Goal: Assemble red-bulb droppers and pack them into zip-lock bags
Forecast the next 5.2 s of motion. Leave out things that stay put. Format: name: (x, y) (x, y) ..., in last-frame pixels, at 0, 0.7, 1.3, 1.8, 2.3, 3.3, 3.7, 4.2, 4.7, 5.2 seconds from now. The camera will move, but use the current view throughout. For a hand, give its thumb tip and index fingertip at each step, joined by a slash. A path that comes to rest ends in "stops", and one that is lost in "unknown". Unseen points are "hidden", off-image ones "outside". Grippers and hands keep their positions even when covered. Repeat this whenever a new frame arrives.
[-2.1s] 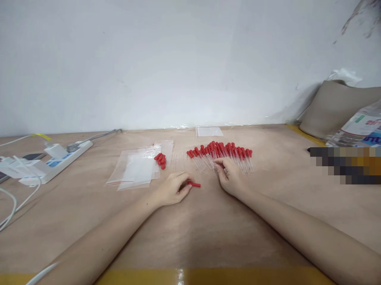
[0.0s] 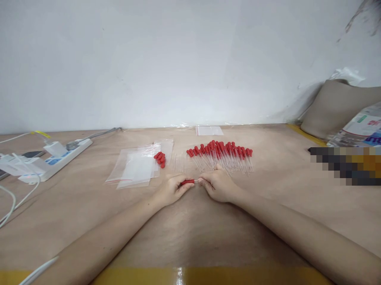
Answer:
red rubber bulb: (188, 182) (203, 144) hidden hidden hidden hidden hidden hidden hidden hidden
clear glass dropper tube: (200, 181) (206, 156) hidden hidden hidden hidden hidden hidden hidden hidden
red rubber bulb: hidden hidden hidden (161, 158) (163, 151) (187, 172) (187, 178) (188, 182) (188, 182) (225, 140)
clear glass dropper tube: hidden hidden hidden hidden (188, 159) (203, 173) (200, 178) (201, 181) (200, 181) (231, 152)
left hand: (193, 184)/(195, 181) (158, 155)/(158, 153) (161, 158)/(162, 157) (168, 161)/(162, 160) (163, 154)/(162, 155) (191, 175)/(191, 171) (191, 179)/(193, 179) (194, 184)/(194, 184) (193, 184)/(195, 182) (163, 156)/(164, 155)
right hand: (201, 179)/(203, 186) (207, 152)/(210, 158) (191, 157)/(198, 159) (183, 163)/(186, 160) (188, 153)/(188, 159) (209, 177)/(203, 175) (206, 179)/(202, 179) (206, 179)/(206, 183) (201, 178)/(206, 189) (227, 148)/(230, 155)

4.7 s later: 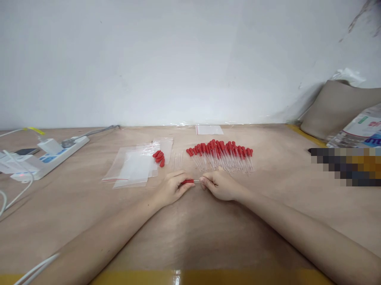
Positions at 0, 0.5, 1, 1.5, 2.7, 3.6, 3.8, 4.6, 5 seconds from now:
red rubber bulb: (188, 181) (225, 139) (223, 145) hidden hidden hidden hidden hidden hidden
clear glass dropper tube: (200, 180) (232, 152) hidden hidden hidden hidden hidden hidden hidden
red rubber bulb: hidden hidden hidden (156, 156) (186, 169) (189, 177) (190, 179) (190, 181) (205, 155)
clear glass dropper tube: hidden hidden hidden (180, 165) (207, 166) (201, 177) (202, 179) (200, 181) (214, 163)
left hand: (193, 184)/(195, 182) (162, 155)/(162, 154) (160, 156)/(161, 154) (160, 159)/(159, 147) (188, 170)/(191, 168) (192, 177)/(197, 176) (193, 180)/(197, 181) (194, 183)/(197, 182) (172, 160)/(171, 151)
right hand: (201, 178)/(206, 189) (227, 148)/(230, 155) (217, 150)/(223, 155) (180, 159)/(184, 157) (214, 171)/(209, 167) (207, 180)/(201, 180) (207, 179)/(202, 181) (201, 179)/(203, 186) (212, 165)/(212, 169)

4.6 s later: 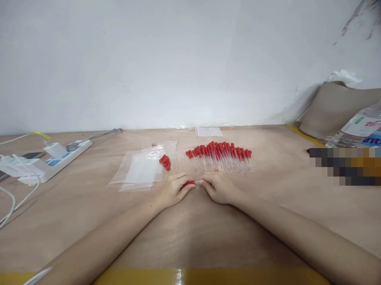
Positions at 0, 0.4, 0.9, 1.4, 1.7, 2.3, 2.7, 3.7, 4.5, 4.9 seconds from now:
red rubber bulb: (190, 183) (204, 157) (207, 145) hidden hidden hidden hidden hidden hidden hidden
clear glass dropper tube: (200, 182) (214, 164) (211, 156) hidden hidden hidden hidden hidden hidden hidden
red rubber bulb: hidden hidden hidden hidden (162, 160) (161, 154) (180, 162) (187, 172) (189, 178) (189, 180)
clear glass dropper tube: hidden hidden hidden hidden (182, 165) (209, 162) (207, 163) (201, 173) (202, 177) (201, 178)
left hand: (194, 184)/(196, 183) (173, 162)/(172, 154) (163, 158)/(162, 155) (164, 159)/(165, 158) (167, 161)/(168, 159) (161, 157)/(162, 154) (183, 165)/(182, 159) (191, 173)/(193, 173) (195, 180)/(196, 180) (195, 181)/(197, 180)
right hand: (201, 181)/(203, 187) (212, 166)/(212, 170) (210, 152)/(213, 157) (188, 164)/(192, 164) (184, 167)/(184, 165) (211, 166)/(212, 168) (213, 168)/(208, 166) (208, 177)/(203, 177) (207, 176)/(205, 180) (204, 176)/(207, 186)

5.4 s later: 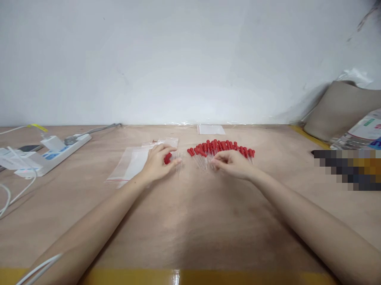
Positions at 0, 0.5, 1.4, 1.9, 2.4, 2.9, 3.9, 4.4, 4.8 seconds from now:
red rubber bulb: (209, 151) (199, 146) hidden hidden hidden hidden hidden hidden hidden
clear glass dropper tube: (215, 162) (203, 158) hidden hidden hidden hidden hidden hidden hidden
red rubber bulb: hidden hidden (162, 153) (169, 153) (189, 170) (190, 172) (190, 176) (235, 141) (235, 146)
clear glass dropper tube: hidden hidden (180, 166) (185, 161) (207, 169) (203, 175) (202, 176) (241, 155) (240, 160)
left hand: (180, 160)/(178, 150) (169, 156)/(167, 154) (164, 155)/(165, 153) (174, 154)/(172, 151) (194, 174)/(194, 169) (193, 174)/(196, 172) (195, 179)/(196, 177) (170, 160)/(170, 154) (172, 163)/(172, 155)
right hand: (212, 161)/(215, 167) (202, 151)/(206, 159) (180, 160)/(185, 161) (182, 155)/(184, 158) (215, 172)/(210, 169) (210, 176)/(205, 176) (205, 176)/(203, 181) (238, 148)/(240, 153) (236, 152)/(239, 153)

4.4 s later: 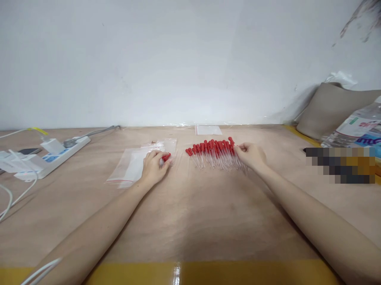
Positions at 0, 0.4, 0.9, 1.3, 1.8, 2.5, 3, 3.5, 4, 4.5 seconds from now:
red rubber bulb: (166, 164) (166, 164) (165, 164) (172, 158) (186, 171) (187, 171) (187, 171) (189, 175) (189, 176) (226, 145)
clear glass dropper tube: hidden hidden hidden (183, 165) (202, 170) (199, 173) (199, 172) (200, 175) (201, 176) (233, 155)
left hand: (169, 160)/(169, 154) (171, 163)/(170, 156) (172, 164)/(169, 160) (170, 159)/(174, 153) (190, 173)/(189, 171) (190, 173)/(191, 171) (190, 172)/(192, 172) (194, 177)/(195, 175) (194, 178)/(196, 175) (168, 154)/(165, 149)
right hand: (234, 147)/(236, 153) (232, 151)/(235, 153) (189, 162)/(195, 165) (183, 164)/(185, 163) (208, 175)/(203, 174) (206, 177)/(201, 177) (205, 174)/(201, 175) (202, 175)/(201, 178) (200, 172)/(202, 184) (226, 150)/(231, 156)

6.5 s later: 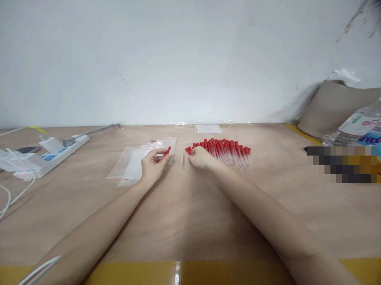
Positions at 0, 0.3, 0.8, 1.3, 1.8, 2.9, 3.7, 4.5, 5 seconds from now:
red rubber bulb: (167, 151) (168, 152) (170, 157) (182, 167) (186, 170) (189, 178) (192, 145) hidden hidden
clear glass dropper tube: (184, 159) (184, 161) (185, 158) (197, 166) (198, 169) (199, 177) (201, 153) hidden hidden
clear glass dropper tube: hidden hidden hidden (175, 155) (175, 155) (175, 155) (175, 155) (174, 159) (191, 162)
left hand: (171, 155)/(167, 151) (172, 156)/(168, 150) (174, 158)/(174, 156) (186, 170)/(185, 167) (186, 173)/(190, 167) (192, 180)/(194, 176) (170, 159)/(168, 151) (165, 159)/(169, 156) (171, 161)/(172, 161)
right hand: (187, 160)/(189, 160) (186, 161)/(189, 158) (188, 160)/(191, 158) (208, 168)/(203, 166) (208, 171)/(199, 169) (203, 175)/(203, 181) (198, 150)/(202, 157) (176, 159)/(180, 160) (199, 162)/(200, 165)

